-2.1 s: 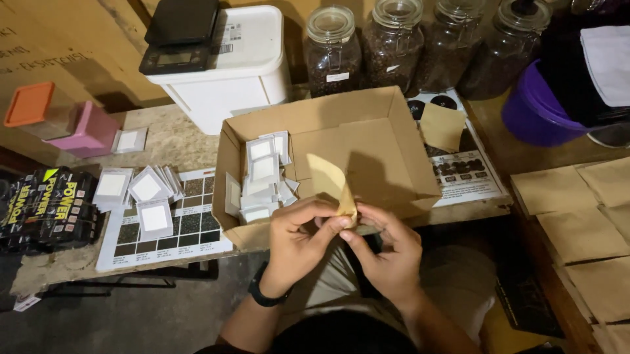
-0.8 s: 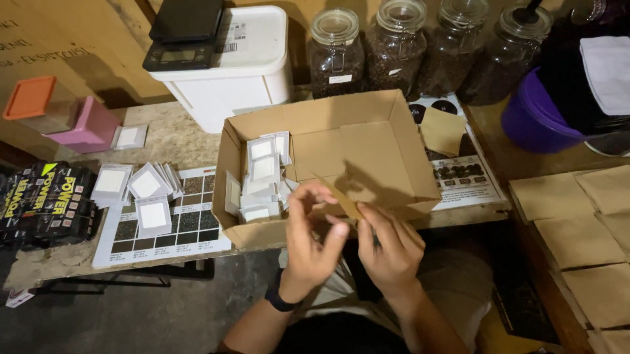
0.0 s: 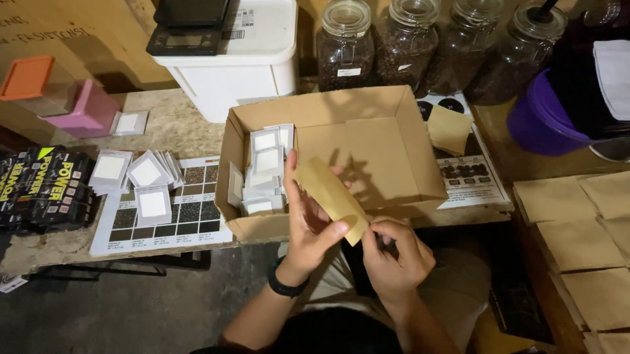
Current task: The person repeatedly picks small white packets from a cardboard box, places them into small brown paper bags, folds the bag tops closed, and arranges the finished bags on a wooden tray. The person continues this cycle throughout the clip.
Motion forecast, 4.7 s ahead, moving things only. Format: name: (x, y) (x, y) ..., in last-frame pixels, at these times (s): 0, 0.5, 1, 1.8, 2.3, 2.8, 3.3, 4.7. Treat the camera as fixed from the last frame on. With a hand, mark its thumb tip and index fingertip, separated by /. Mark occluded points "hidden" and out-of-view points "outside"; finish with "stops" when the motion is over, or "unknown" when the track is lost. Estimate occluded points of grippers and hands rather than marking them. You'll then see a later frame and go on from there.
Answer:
small brown paper bag: (331, 199) (332, 206) (338, 215) (329, 217) (329, 215) (276, 188) (260, 174) (198, 176)
left hand: (346, 221)/(292, 154) (355, 232)/(307, 162) (330, 218)/(324, 166) (329, 231)/(321, 168) (328, 224)/(321, 170) (273, 195)/(257, 153) (243, 170)/(240, 143) (183, 181)/(166, 163)
right hand: (370, 217)/(374, 229) (359, 240)/(366, 233) (337, 245)/(346, 228) (323, 253)/(329, 240) (317, 259)/(324, 232) (345, 252)/(339, 243) (458, 141)/(464, 131) (288, 165)/(280, 159)

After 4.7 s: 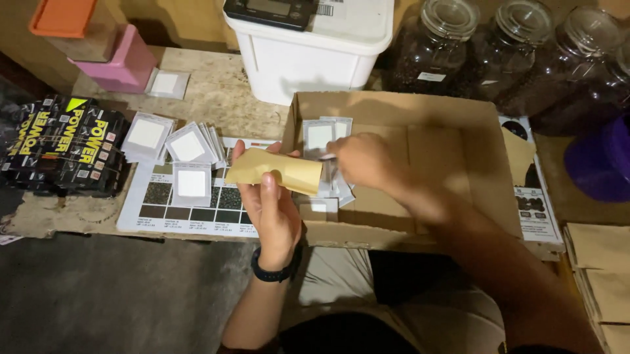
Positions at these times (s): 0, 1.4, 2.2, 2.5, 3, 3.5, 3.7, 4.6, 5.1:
small brown paper bag: (276, 171) (386, 184) (399, 186) (417, 199) (444, 207) (417, 198) (412, 198) (416, 191) (421, 158)
left hand: (265, 177)/(238, 148) (380, 187)/(351, 148) (387, 187)/(375, 152) (400, 195)/(383, 157) (435, 225)/(414, 176) (422, 225)/(412, 207) (422, 224)/(414, 206) (416, 172)/(411, 193) (427, 176)/(436, 163)
right hand: (346, 164)/(337, 156) (465, 220)/(467, 230) (461, 225)/(461, 222) (433, 233)/(442, 218) (480, 223)/(459, 209) (433, 215)/(460, 188) (419, 211)/(417, 203) (432, 176)/(425, 205) (414, 190)/(425, 162)

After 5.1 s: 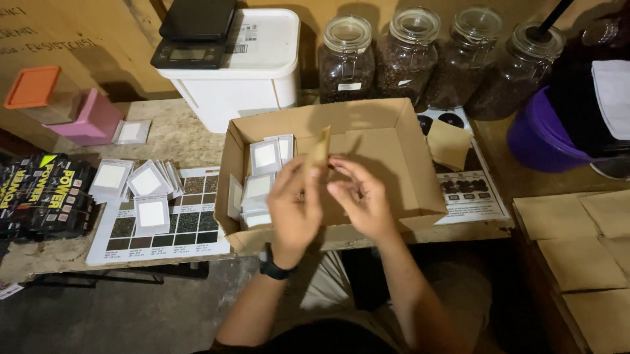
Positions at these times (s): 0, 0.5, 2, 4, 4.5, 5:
small brown paper bag: (320, 157) (331, 185) (330, 166) outside outside outside
left hand: (316, 171)/(322, 158) (327, 180)/(309, 159) (322, 177)/(323, 178) unknown
right hand: (330, 188)/(335, 162) (341, 169)/(340, 190) (335, 182)/(339, 175) outside outside outside

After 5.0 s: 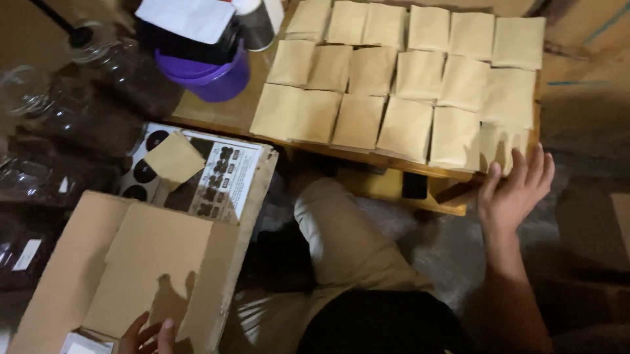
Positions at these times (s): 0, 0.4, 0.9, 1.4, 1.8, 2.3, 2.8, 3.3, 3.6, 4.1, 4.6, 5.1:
small brown paper bag: (174, 159) (174, 159) (174, 159) (181, 163) (183, 163) (180, 170) (190, 153) (173, 153) (165, 153) (193, 157) (120, 334) (135, 312)
left hand: (169, 318)/(146, 315) (170, 326)/(149, 319) (176, 323)/(168, 333) (175, 320)/(163, 330) (181, 323)/(160, 321) (181, 329)/(162, 323) (181, 313)/(172, 326) (172, 314)/(161, 316) (169, 310)/(152, 320) (175, 316)/(161, 324) (129, 349)/outside (110, 348)/(107, 353)
right hand: (498, 163)/(515, 152) (355, 212)/(351, 198) (195, 177)/(176, 171) (210, 174)/(196, 174) (207, 176)/(203, 175) (199, 168)/(193, 163) (209, 152)/(207, 150) (199, 157)/(190, 147) (192, 154)/(185, 145) (220, 156)/(234, 166) (155, 312)/(178, 313) (144, 298)/(141, 297)

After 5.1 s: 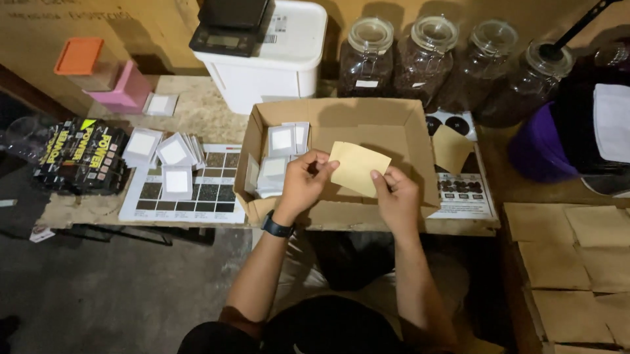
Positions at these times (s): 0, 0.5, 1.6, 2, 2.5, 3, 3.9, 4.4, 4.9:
small brown paper bag: (358, 168) (352, 161) (349, 158) (348, 157) (343, 158) (354, 160) (350, 159) (349, 167) (364, 163)
left hand: (336, 162)/(331, 162) (328, 157)/(325, 160) (365, 184)/(352, 176) (360, 183)/(359, 176) (352, 183)/(355, 180) (359, 183)/(358, 179) (355, 174)/(334, 140) (354, 176)/(333, 142) (372, 187)/(356, 149)
right hand: (374, 173)/(371, 169) (371, 171)/(368, 170) (367, 182)/(356, 182) (361, 189)/(358, 179) (356, 192)/(355, 179) (363, 188)/(366, 180) (363, 196)/(360, 183) (370, 185)/(365, 180) (375, 185)/(375, 179)

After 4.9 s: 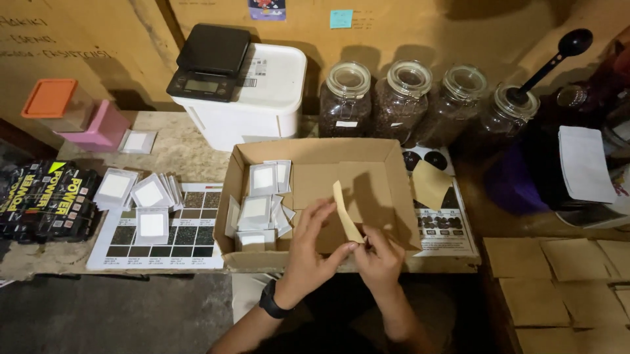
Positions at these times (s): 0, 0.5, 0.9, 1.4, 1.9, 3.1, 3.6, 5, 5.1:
small brown paper bag: (346, 214) (357, 212) (354, 218) (336, 228) (332, 230) (328, 236) (328, 236) (218, 209) (217, 209)
left hand: (354, 244)/(337, 204) (338, 237)/(340, 221) (340, 238)/(331, 241) (337, 222)/(306, 180) (348, 230)/(336, 197) (335, 232)/(326, 204) (328, 232)/(317, 207) (188, 211)/(187, 205) (191, 210)/(188, 205)
right hand: (358, 234)/(358, 227) (354, 228)/(360, 236) (352, 231)/(360, 216) (340, 245)/(339, 229) (336, 244)/(345, 244) (346, 237)/(343, 236) (326, 241)/(336, 222) (254, 230)/(266, 218) (255, 222)/(271, 219)

